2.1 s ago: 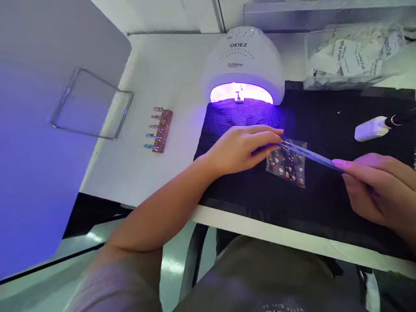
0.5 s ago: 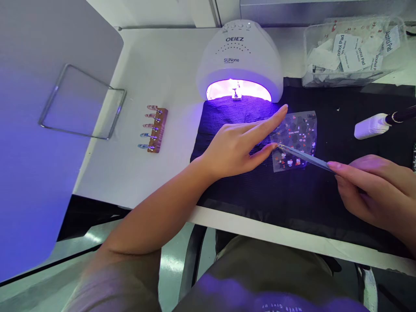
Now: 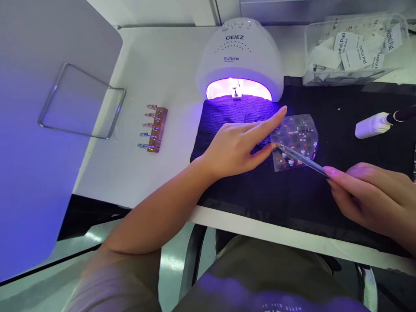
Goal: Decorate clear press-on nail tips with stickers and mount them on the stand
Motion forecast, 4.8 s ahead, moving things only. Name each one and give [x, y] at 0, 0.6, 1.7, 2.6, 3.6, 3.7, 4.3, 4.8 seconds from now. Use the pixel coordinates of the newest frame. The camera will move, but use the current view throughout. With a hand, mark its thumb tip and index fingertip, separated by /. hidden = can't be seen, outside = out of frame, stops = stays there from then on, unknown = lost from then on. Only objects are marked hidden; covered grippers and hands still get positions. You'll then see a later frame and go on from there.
blue tweezers: [306, 160] [301, 163] [303, 166] [306, 167] [307, 169] [307, 169] [308, 171] [309, 167]
clear nail sticker sheet: [294, 142] [294, 145] [297, 147] stops
left hand: [267, 143]/[290, 112] [265, 143]/[290, 110] [271, 143]/[288, 130] [274, 148]/[287, 138] stops
right hand: [331, 176]/[319, 163] [329, 192]/[313, 187] [325, 187]/[319, 186] [326, 186]/[319, 190] [324, 189]/[319, 193] [323, 189]/[320, 193] [324, 186]/[317, 186] [327, 175]/[319, 172]

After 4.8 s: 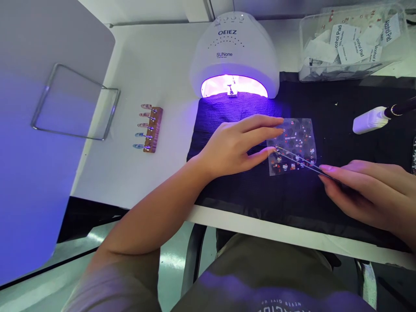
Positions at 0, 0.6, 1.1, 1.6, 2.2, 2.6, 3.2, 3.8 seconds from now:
right hand: [325, 171]/[317, 168] [328, 171]/[317, 172] [325, 175]/[315, 175] [325, 174]/[315, 171] [332, 175]/[322, 176] [328, 175]/[318, 175] [327, 175]/[316, 173] [322, 177]/[312, 174]

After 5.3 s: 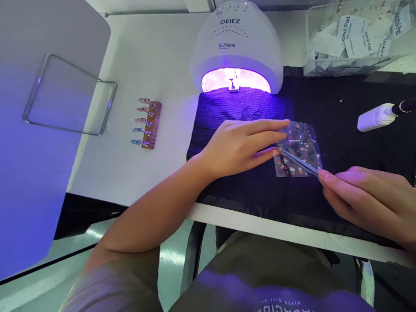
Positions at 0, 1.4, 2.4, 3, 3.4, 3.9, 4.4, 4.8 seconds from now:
clear nail sticker sheet: [298, 150] [299, 155] [300, 159] [300, 160] [307, 159] [308, 158] [303, 154] [303, 152]
left hand: [276, 149]/[285, 140] [280, 153]/[288, 144] [282, 156]/[290, 146] [286, 160]/[291, 145] [283, 154]/[288, 141] [288, 158]/[287, 144] [285, 153]/[286, 138] [282, 154]/[281, 136]

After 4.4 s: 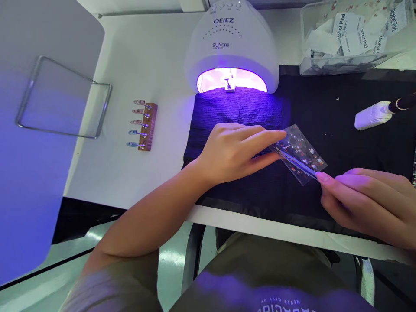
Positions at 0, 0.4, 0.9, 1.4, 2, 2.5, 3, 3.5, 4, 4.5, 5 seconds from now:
clear nail sticker sheet: [300, 154] [300, 152] [300, 150] [300, 147] [301, 147] [301, 149] [300, 147] [302, 145] [300, 144] [300, 144] [301, 147]
left hand: [282, 153]/[283, 138] [280, 154]/[278, 136] [273, 143]/[280, 136] [271, 140]/[275, 133] [271, 140]/[274, 134] [274, 142]/[274, 139] [273, 141]/[276, 137] [276, 150]/[277, 137] [275, 148]/[275, 135] [274, 149]/[276, 137] [277, 157]/[279, 143]
right hand: [325, 183]/[314, 184] [323, 185]/[313, 185] [322, 185]/[311, 187] [322, 184]/[314, 185] [325, 187]/[317, 190] [324, 188]/[319, 190] [325, 188]/[318, 189] [324, 190]/[319, 189] [323, 189]/[319, 189] [327, 184]/[320, 185] [332, 191]/[325, 195]

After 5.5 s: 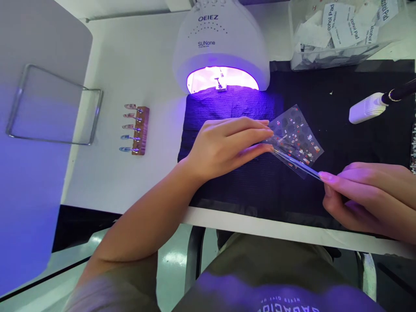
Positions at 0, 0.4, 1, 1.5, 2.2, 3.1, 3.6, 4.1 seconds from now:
left hand: [270, 148]/[272, 139] [269, 148]/[271, 139] [273, 152]/[268, 150] [272, 153]/[262, 154] [272, 153]/[259, 156] [263, 158]/[259, 161] [266, 151]/[260, 148] unknown
right hand: [327, 179]/[320, 180] [326, 181]/[316, 182] [330, 184]/[318, 185] [320, 192]/[315, 189] [323, 187]/[320, 193] [327, 186]/[318, 190] [320, 175]/[309, 174] [324, 173]/[313, 172]

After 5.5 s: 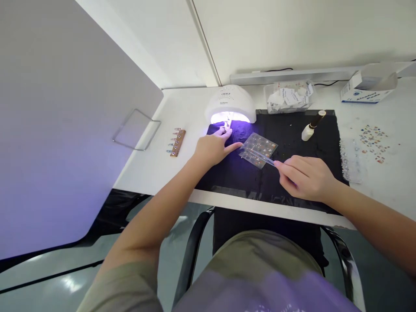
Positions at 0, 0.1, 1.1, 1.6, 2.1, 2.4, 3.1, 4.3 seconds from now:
blue tweezers: [264, 158] [265, 160] [271, 153] [275, 156] [276, 154] [275, 153] [272, 150] [272, 150]
wooden stand with clear nail tips: [228, 125] [227, 129] [222, 138] [223, 139] [257, 151] [257, 157] [240, 172] [257, 172]
clear press-on nail tip: hidden hidden [225, 123] [231, 125] [271, 136] [272, 143] [273, 172] [276, 175]
left hand: [239, 143]/[231, 130] [233, 154]/[228, 138] [222, 149]/[209, 136] [216, 150]/[209, 137] [242, 168]/[236, 149] [242, 173]/[237, 155] [225, 184]/[221, 169] [245, 181]/[248, 167]
right hand: [282, 170]/[272, 168] [281, 171]/[271, 169] [281, 161]/[272, 156] [277, 159]/[273, 156] [281, 155]/[271, 149] [282, 156]/[272, 156] [278, 170]/[274, 174] [272, 173]/[272, 179]

